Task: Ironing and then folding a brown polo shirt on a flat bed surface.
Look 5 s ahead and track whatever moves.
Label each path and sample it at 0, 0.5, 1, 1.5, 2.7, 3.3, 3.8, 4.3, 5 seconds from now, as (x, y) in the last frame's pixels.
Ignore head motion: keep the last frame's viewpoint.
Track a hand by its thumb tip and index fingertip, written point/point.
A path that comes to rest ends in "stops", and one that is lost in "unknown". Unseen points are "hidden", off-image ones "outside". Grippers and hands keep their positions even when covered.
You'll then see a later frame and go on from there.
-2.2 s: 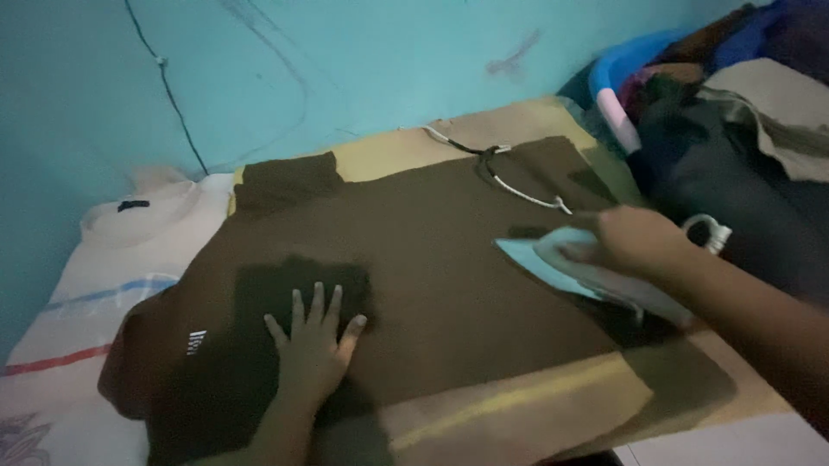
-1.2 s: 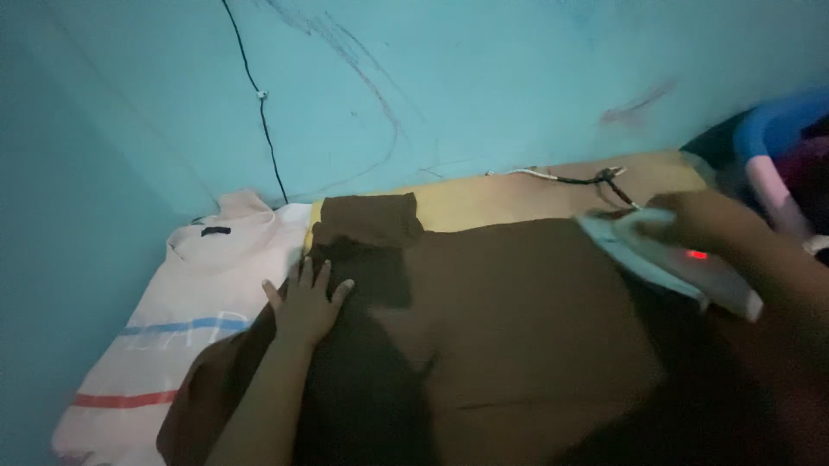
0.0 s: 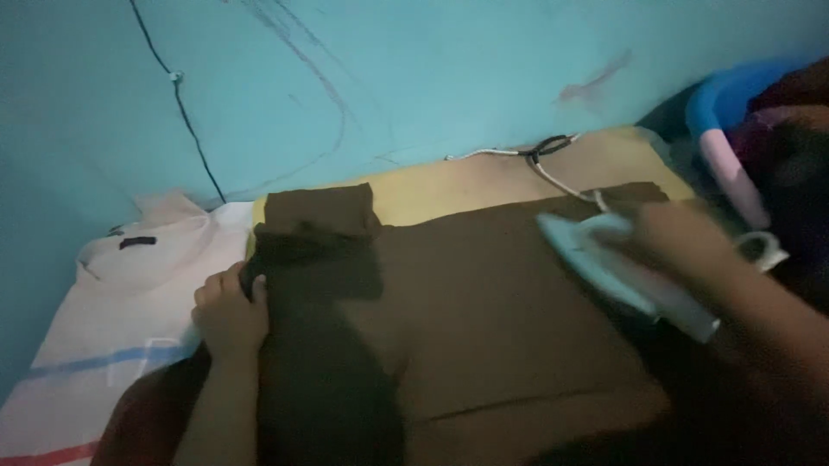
light blue and white clothes iron: (624, 272) (660, 247) (527, 120) (577, 133) stops
brown polo shirt: (414, 343) (414, 343) (414, 343) (414, 343) (429, 327) (438, 377) (445, 388) stops
left hand: (262, 282)/(237, 266) (263, 281)/(237, 266) (259, 276)/(234, 265) (263, 281)/(237, 265) (262, 219)/(252, 207) outside/(209, 404) outside/(205, 429) outside/(179, 416) (194, 408)/(160, 377)
right hand: (596, 239)/(615, 218) (638, 207)/(655, 189) (548, 131)/(559, 106) (600, 141)/(607, 119) (640, 212)/(640, 195) (742, 321)/(723, 279) (763, 344)/(753, 317) (746, 354)/(732, 331) (356, 349)/(364, 329)

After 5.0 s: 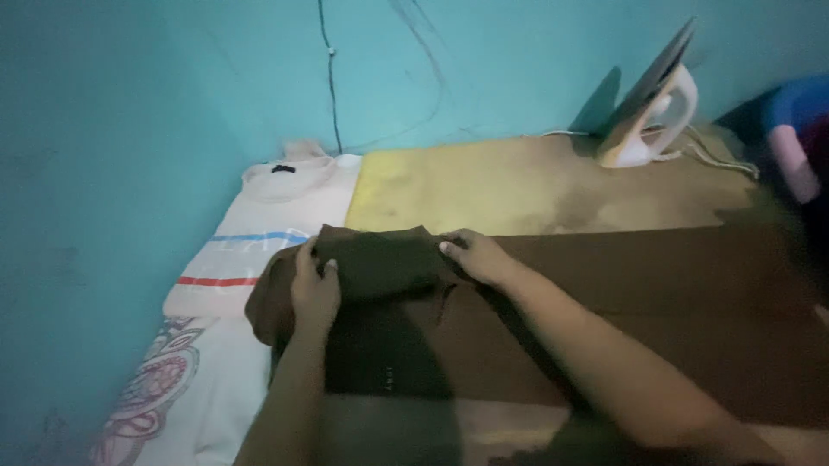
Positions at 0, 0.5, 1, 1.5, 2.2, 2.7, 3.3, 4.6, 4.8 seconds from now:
light blue and white clothes iron: (650, 110) (650, 110) (650, 110) (650, 110) (650, 110) (650, 110) (664, 119) (545, 252) (536, 249)
brown polo shirt: (499, 317) (494, 320) (507, 323) (499, 325) (487, 307) (480, 310) stops
left hand: (332, 260)/(315, 236) (346, 269)/(325, 233) (402, 250)/(377, 226) (347, 244)/(334, 244) (325, 223)/(309, 217) (415, 246)/(389, 229) (438, 259)/(403, 233) (459, 276)/(425, 233) (460, 275)/(425, 233)
right hand: (442, 245)/(447, 239) (454, 289)/(451, 269) (501, 269)/(523, 231) (743, 250)/(772, 243) (716, 215)/(753, 196) (623, 247)/(645, 214) (692, 149)/(718, 130) (533, 241)/(535, 219) (518, 240)/(521, 215)

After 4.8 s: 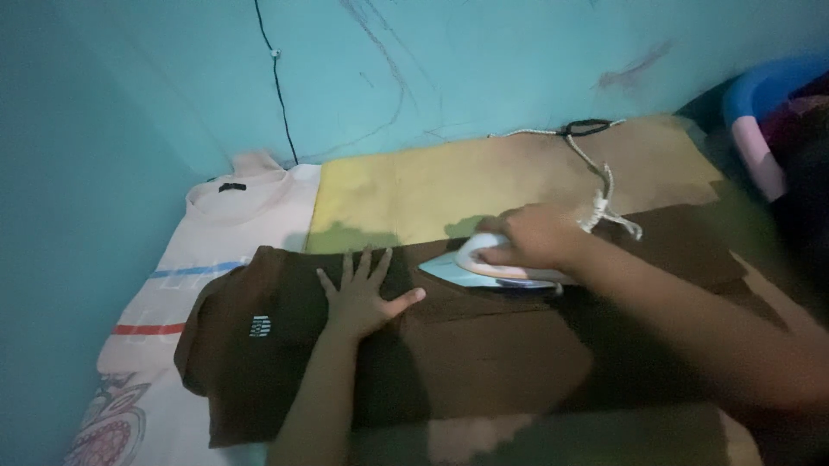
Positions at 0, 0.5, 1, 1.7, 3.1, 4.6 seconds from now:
light blue and white clothes iron: (499, 267) (525, 256) (662, 245) (432, 262) (405, 257) (625, 254)
left hand: (423, 297)/(384, 251) (418, 299)/(379, 253) (388, 281)/(356, 250) (296, 262)/(281, 248) (297, 267)/(277, 252) (397, 271)/(365, 251)
right hand: (479, 258)/(482, 228) (500, 246)/(508, 216) (635, 227)/(648, 198) (424, 255)/(427, 224) (384, 241)/(398, 218) (595, 235)/(609, 211)

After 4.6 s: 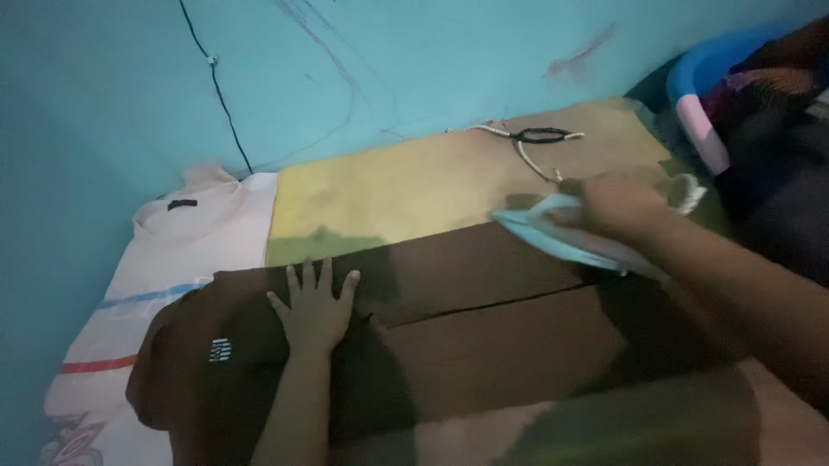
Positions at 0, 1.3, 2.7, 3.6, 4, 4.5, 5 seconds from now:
light blue and white clothes iron: (573, 238) (522, 380) (444, 368) (606, 358) (713, 346) (805, 354) (608, 301)
left hand: (356, 275)/(323, 256) (359, 305)/(338, 274) (356, 306)/(349, 293) (426, 344)/(400, 294) (429, 348)/(403, 301) (428, 345)/(406, 304) (471, 279)/(442, 252)
right hand: (548, 221)/(561, 195) (521, 374)/(508, 318) (423, 352)/(436, 310) (590, 339)/(622, 320) (676, 315)/(696, 275) (764, 302)/(791, 275) (571, 262)/(618, 263)

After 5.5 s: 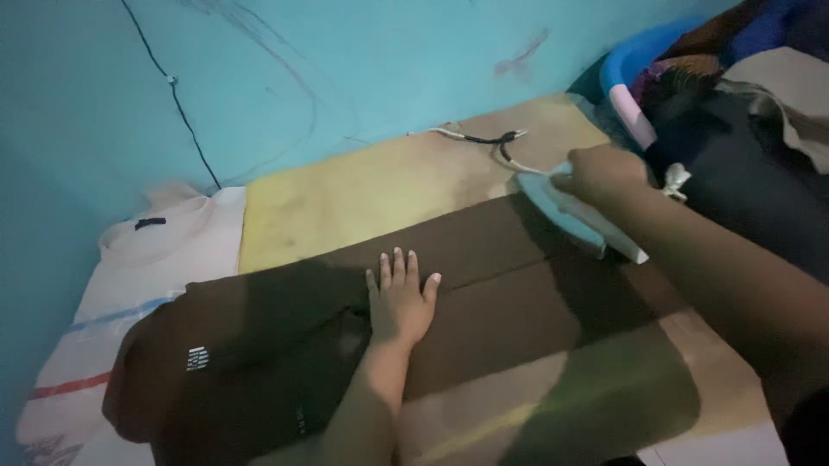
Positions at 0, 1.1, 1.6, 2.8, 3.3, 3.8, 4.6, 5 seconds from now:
light blue and white clothes iron: (579, 210) (510, 119) stops
brown polo shirt: (395, 317) (395, 317) (395, 317) (444, 288) (552, 275) (538, 272) (486, 300) (403, 335)
left hand: (435, 276)/(407, 252) (422, 274)/(402, 251) (255, 320)/(227, 302) (349, 222)/(369, 185) (574, 265)/(559, 207) (487, 291)/(456, 252) (370, 275)/(366, 281) (298, 372)/(295, 367)
right hand: (552, 182)/(572, 168) (522, 125)/(527, 114) (523, 190)/(528, 155) (399, 179)/(358, 175) (583, 274)/(584, 218) (667, 259)/(699, 246) (624, 269)/(626, 261) (503, 222)/(502, 217)

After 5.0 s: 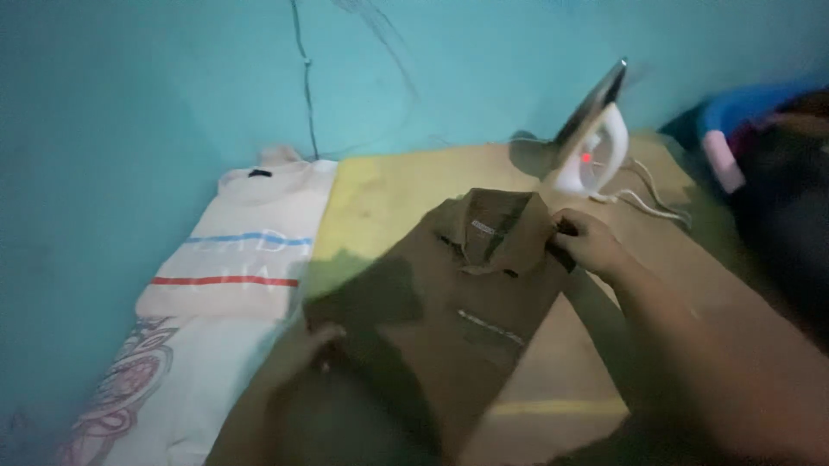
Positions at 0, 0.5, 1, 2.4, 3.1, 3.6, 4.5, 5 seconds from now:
light blue and white clothes iron: (591, 142) (591, 142) (591, 142) (591, 142) (591, 142) (591, 142) (591, 142) (573, 141)
brown polo shirt: (440, 317) (444, 322) (438, 276) (436, 244) (440, 247) (436, 247) (438, 238) (442, 241)
left hand: (343, 327)/(340, 323) (371, 252)/(368, 261) (373, 199)/(362, 205) (406, 180)/(388, 146) (421, 178)/(404, 164) (376, 177)/(368, 179) (376, 232)/(353, 224) (376, 262)/(354, 252)
right hand: (555, 235)/(554, 231) (560, 245)/(566, 252) (511, 176)/(528, 156) (443, 196)/(443, 175) (428, 197)/(444, 178) (482, 167)/(488, 156) (460, 247)/(464, 217) (581, 158)/(596, 152)

